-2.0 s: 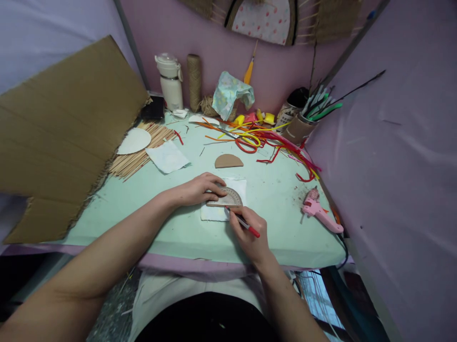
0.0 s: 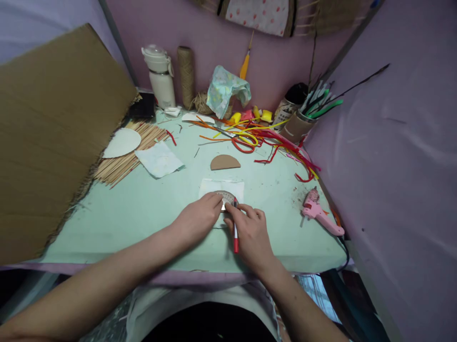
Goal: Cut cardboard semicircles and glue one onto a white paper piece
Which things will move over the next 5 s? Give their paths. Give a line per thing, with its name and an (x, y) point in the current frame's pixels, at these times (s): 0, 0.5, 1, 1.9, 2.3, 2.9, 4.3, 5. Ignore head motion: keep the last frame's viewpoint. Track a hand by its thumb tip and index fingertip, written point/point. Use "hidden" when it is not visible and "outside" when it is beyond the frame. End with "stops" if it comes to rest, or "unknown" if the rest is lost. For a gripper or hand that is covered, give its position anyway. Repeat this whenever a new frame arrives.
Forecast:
red pen: (236, 226) (249, 168) (233, 170) (225, 170) (221, 170) (221, 170) (254, 178) (248, 185)
clear plastic protractor: (221, 201) (222, 203) (222, 203) (221, 203) (222, 203) (222, 203) (218, 184) (226, 199)
left hand: (223, 211)/(231, 209) (216, 213)/(228, 205) (217, 214)/(226, 204) (214, 213)/(223, 203) (214, 212)/(224, 203) (215, 213)/(226, 202) (212, 196)/(217, 195) (226, 228)/(238, 194)
right hand: (227, 218)/(224, 206) (237, 167)/(236, 175) (226, 166)/(233, 175) (220, 170)/(226, 174) (216, 176)/(222, 173) (214, 176)/(223, 175) (243, 172)/(242, 178) (232, 189)/(237, 185)

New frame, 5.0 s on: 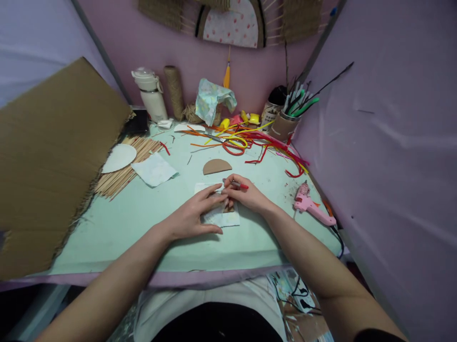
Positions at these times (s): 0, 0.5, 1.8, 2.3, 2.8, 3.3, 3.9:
red pen: (236, 185) (235, 186) (234, 207) stops
clear plastic protractor: (217, 200) (215, 203) (207, 206) stops
left hand: (219, 227)/(228, 194) (220, 237)/(229, 196) (212, 219)/(214, 195) stops
right hand: (222, 190)/(227, 186) (220, 193)/(226, 189) (225, 211)/(220, 208) (225, 211)/(220, 208) (224, 211)/(221, 211) stops

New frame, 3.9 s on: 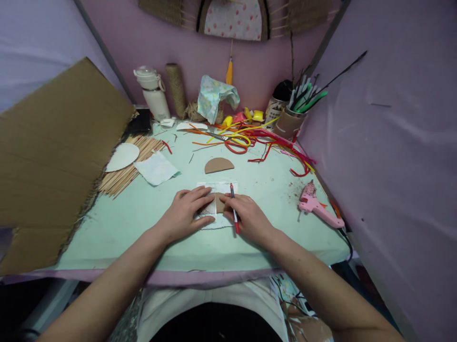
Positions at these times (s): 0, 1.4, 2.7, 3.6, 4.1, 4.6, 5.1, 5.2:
red pen: (234, 208) (234, 208) (234, 196) (232, 197) (232, 199) (235, 217) (243, 220) (247, 219)
right hand: (226, 212)/(224, 213) (227, 211)/(222, 212) (226, 191)/(220, 194) (222, 193)/(220, 196) (222, 195)/(220, 200) (224, 212)/(219, 215) (234, 214)/(228, 218) (236, 213)/(230, 215)

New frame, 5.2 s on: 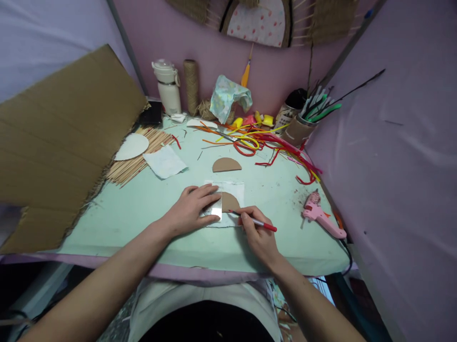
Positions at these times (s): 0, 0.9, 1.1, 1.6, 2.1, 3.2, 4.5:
red pen: (253, 220) (259, 213) (256, 208) (249, 203) (249, 210) (236, 213) (237, 212)
left hand: (218, 217)/(222, 196) (218, 217)/(217, 180) (218, 223)/(223, 184) (216, 219)/(219, 180) (210, 235)/(217, 191) (236, 246)/(235, 216) (234, 238)/(227, 213)
right hand: (243, 213)/(237, 215) (250, 207)/(244, 204) (242, 202)/(242, 201) (232, 198)/(240, 197) (235, 207)/(235, 204) (230, 210)/(222, 207) (232, 208)/(225, 203)

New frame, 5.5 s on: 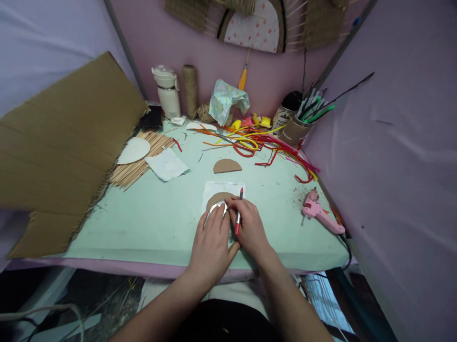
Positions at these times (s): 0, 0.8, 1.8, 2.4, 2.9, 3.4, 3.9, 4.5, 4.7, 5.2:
red pen: (239, 211) (241, 212) (240, 211) (240, 211) (239, 211) (239, 211) (240, 211) (261, 212) (262, 214) (258, 211)
left hand: (236, 235)/(230, 210) (236, 235)/(232, 209) (232, 232)/(234, 211) (231, 227)/(233, 207) (230, 227)/(234, 207) (230, 227)/(234, 207) (229, 229)/(233, 209) (237, 231)/(230, 209) stops
right hand: (231, 209)/(225, 207) (233, 208)/(227, 205) (232, 209)/(224, 205) (232, 211)/(225, 206) (231, 210)/(224, 206) (231, 210)/(225, 206) (231, 211)/(224, 205) (251, 206)/(248, 199) (253, 207)/(250, 202) (251, 204)/(246, 196)

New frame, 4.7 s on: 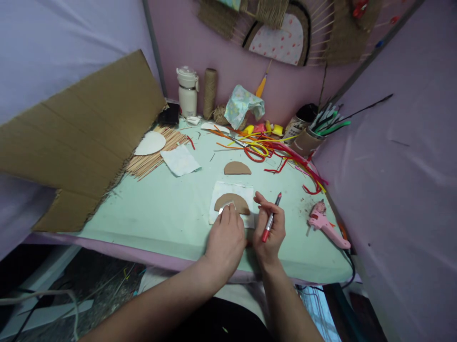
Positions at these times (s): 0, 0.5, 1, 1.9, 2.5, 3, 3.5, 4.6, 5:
red pen: (271, 218) (268, 215) (242, 184) (234, 184) (254, 173) (247, 175) (238, 185) (227, 191) (233, 186)
left hand: (242, 230)/(238, 211) (240, 229)/(238, 210) (248, 240)/(237, 211) stops
right hand: (263, 210)/(260, 205) (261, 207)/(256, 198) (232, 182)/(233, 189) (226, 179)/(229, 186) (251, 166)/(253, 172) (238, 176)/(240, 174) (227, 187)/(232, 190) (219, 194)/(224, 198) (225, 189)/(228, 192)

